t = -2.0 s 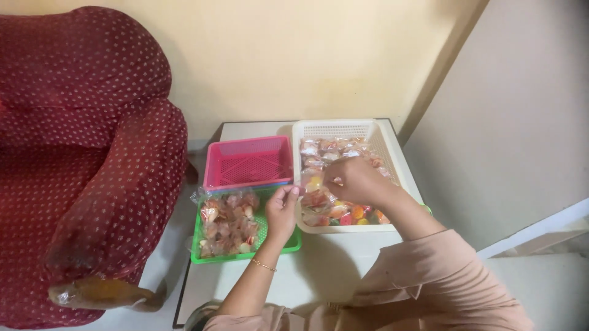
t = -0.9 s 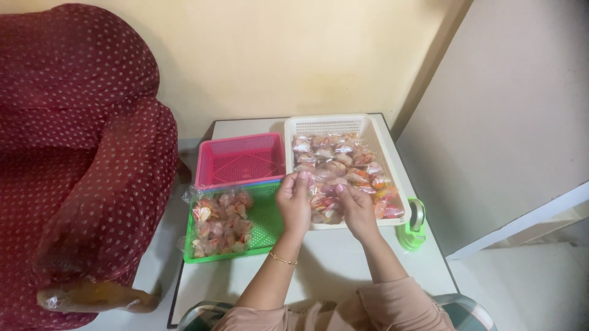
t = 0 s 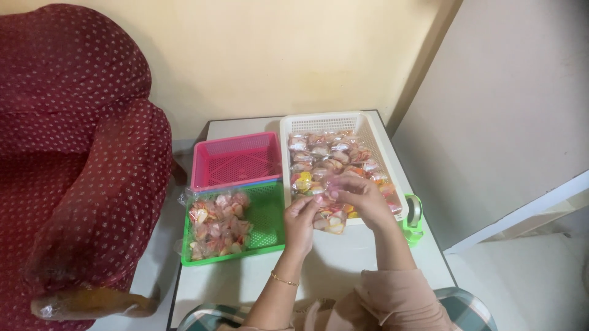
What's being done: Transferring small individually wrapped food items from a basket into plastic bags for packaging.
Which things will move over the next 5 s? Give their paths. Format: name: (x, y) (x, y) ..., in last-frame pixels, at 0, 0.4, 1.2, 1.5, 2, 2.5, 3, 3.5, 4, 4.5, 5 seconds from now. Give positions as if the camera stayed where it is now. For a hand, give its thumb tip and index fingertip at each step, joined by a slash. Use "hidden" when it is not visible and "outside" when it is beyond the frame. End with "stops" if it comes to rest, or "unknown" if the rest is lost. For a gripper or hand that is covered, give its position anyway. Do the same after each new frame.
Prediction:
clear plastic snack packet: (329, 211) (328, 215) (335, 207) (332, 205) (332, 206) (334, 208) (330, 193) (330, 184) (334, 186) stops
left hand: (320, 195)/(319, 194) (316, 202)/(314, 196) (331, 197)/(327, 197) (326, 193)/(321, 198) (321, 192)/(318, 199) (335, 179)/(333, 175) (331, 166)/(331, 164) (336, 162)/(337, 155) (340, 165)/(340, 159) (341, 173)/(339, 162) (335, 177)/(340, 166)
right hand: (328, 192)/(327, 180) (334, 192)/(330, 185) (333, 190)/(331, 183) (340, 182)/(339, 165) (329, 196)/(330, 196) (337, 196)/(337, 194) (340, 182)/(342, 174) (347, 180)/(343, 175) (346, 174)/(344, 167) (342, 172)/(344, 166) (348, 173)/(347, 170)

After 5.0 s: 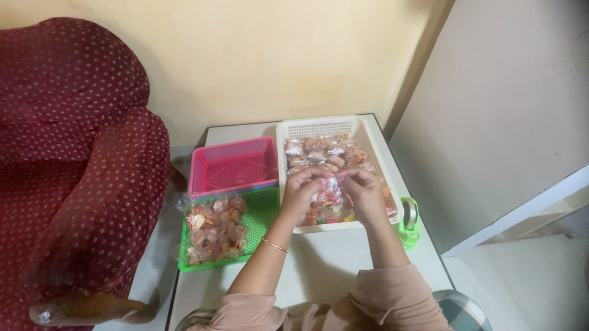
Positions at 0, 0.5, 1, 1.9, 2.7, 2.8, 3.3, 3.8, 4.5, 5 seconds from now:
clear plastic snack packet: (329, 194) (331, 193) (332, 198) (330, 201) (334, 201) (333, 201) (331, 196) (329, 191) (353, 190) (385, 201)
left hand: (328, 181)/(333, 171) (332, 181)/(331, 169) (334, 182)/(329, 164) (325, 183)/(322, 176) (330, 195)/(323, 180) (332, 194)/(325, 181) (330, 192)/(325, 183) (330, 194)/(318, 177) (355, 195)/(348, 183) (390, 204)/(381, 199)
right hand: (342, 177)/(340, 174) (335, 181)/(335, 168) (336, 180)/(335, 178) (334, 183)/(333, 175) (339, 186)/(334, 182) (341, 186)/(335, 184) (334, 195)/(335, 185) (325, 196)/(330, 184) (393, 180)/(391, 175) (417, 230)/(421, 234)

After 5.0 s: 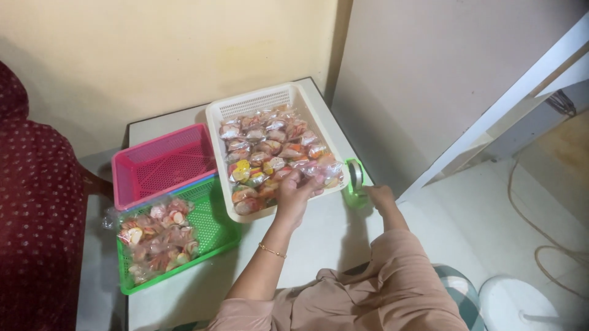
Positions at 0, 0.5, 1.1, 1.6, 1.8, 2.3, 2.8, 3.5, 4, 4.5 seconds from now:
clear plastic snack packet: (319, 171) (324, 174) (322, 175) (317, 172) (312, 169) (297, 169) (300, 169) (290, 169) (278, 167) (267, 166)
left hand: (324, 173)/(316, 170) (328, 176)/(321, 172) (325, 178)/(318, 172) (319, 174)/(311, 167) (313, 173)/(306, 166) (300, 173)/(288, 159) (300, 179)/(285, 158) (288, 178)/(275, 159) (271, 174)/(263, 169) (243, 173)/(255, 158)
right hand: (363, 188)/(369, 190) (362, 190)/(367, 189) (363, 201)/(366, 201) (365, 199)/(365, 202) (359, 201)/(362, 202) (308, 187)/(311, 161) (303, 178)/(316, 159) (289, 179)/(299, 163) (283, 178)/(292, 160) (270, 187)/(279, 160)

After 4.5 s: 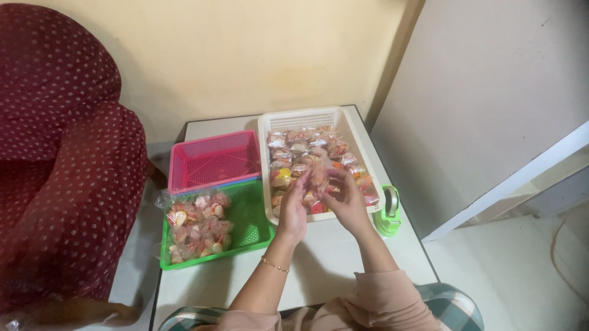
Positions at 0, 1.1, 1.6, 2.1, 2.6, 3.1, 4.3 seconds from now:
clear plastic snack packet: (318, 175) (322, 197) (322, 190) (307, 163) (296, 147) (295, 151) (296, 155)
left hand: (299, 177)/(308, 166) (324, 192)/(320, 190) (318, 186)/(309, 185) (305, 170)/(288, 162) (293, 159)/(291, 149) (291, 170)/(289, 156) (226, 235)/(224, 234)
right hand: (317, 195)/(329, 172) (324, 195)/(324, 184) (326, 194)/(327, 178) (315, 171)/(319, 168) (302, 158)/(302, 152) (302, 166)/(302, 161) (238, 229)/(238, 231)

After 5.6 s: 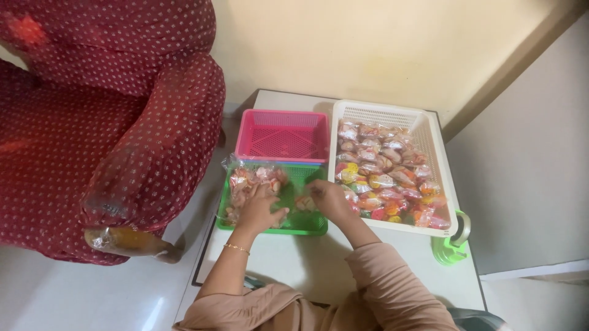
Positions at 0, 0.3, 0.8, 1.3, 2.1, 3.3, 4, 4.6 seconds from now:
clear plastic snack packet: (306, 200) (312, 198) (355, 186) (386, 185) (391, 193) (383, 198) (378, 198) (381, 204)
left hand: (288, 212)/(281, 202) (303, 202)/(295, 185) (361, 201)/(351, 176) (385, 190)/(380, 173) (387, 178)/(380, 174) (388, 218)/(384, 195) (391, 214)/(382, 191) (391, 218)/(384, 196)
right hand: (313, 194)/(307, 187) (321, 188)/(315, 179) (374, 176)/(380, 156) (397, 183)/(399, 178) (406, 184)/(414, 185) (416, 177)/(414, 174) (397, 188)/(403, 182) (395, 197)/(395, 182)

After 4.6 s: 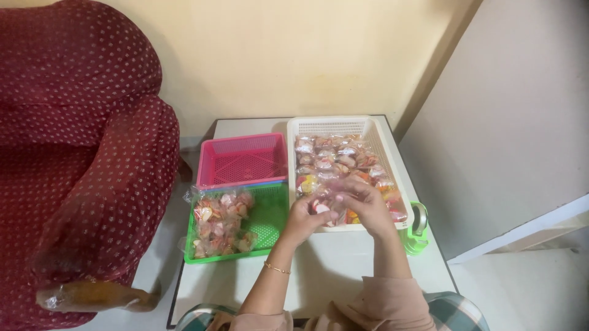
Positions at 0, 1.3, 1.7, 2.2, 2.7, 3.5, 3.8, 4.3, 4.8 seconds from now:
left hand: (338, 217)/(331, 197) (325, 195)/(325, 194) (324, 196)/(324, 194) (326, 201)/(324, 194) (323, 202)/(325, 198) (329, 194)/(327, 197) (322, 190)/(321, 193) (334, 189)/(328, 178) (333, 186)/(332, 177)
right hand: (334, 197)/(333, 183) (333, 185)/(335, 165) (334, 197)/(333, 190) (333, 194)/(331, 187) (341, 186)/(341, 189) (350, 176)/(343, 169) (332, 194)/(330, 186) (337, 199)/(337, 196) (340, 197)/(338, 185)

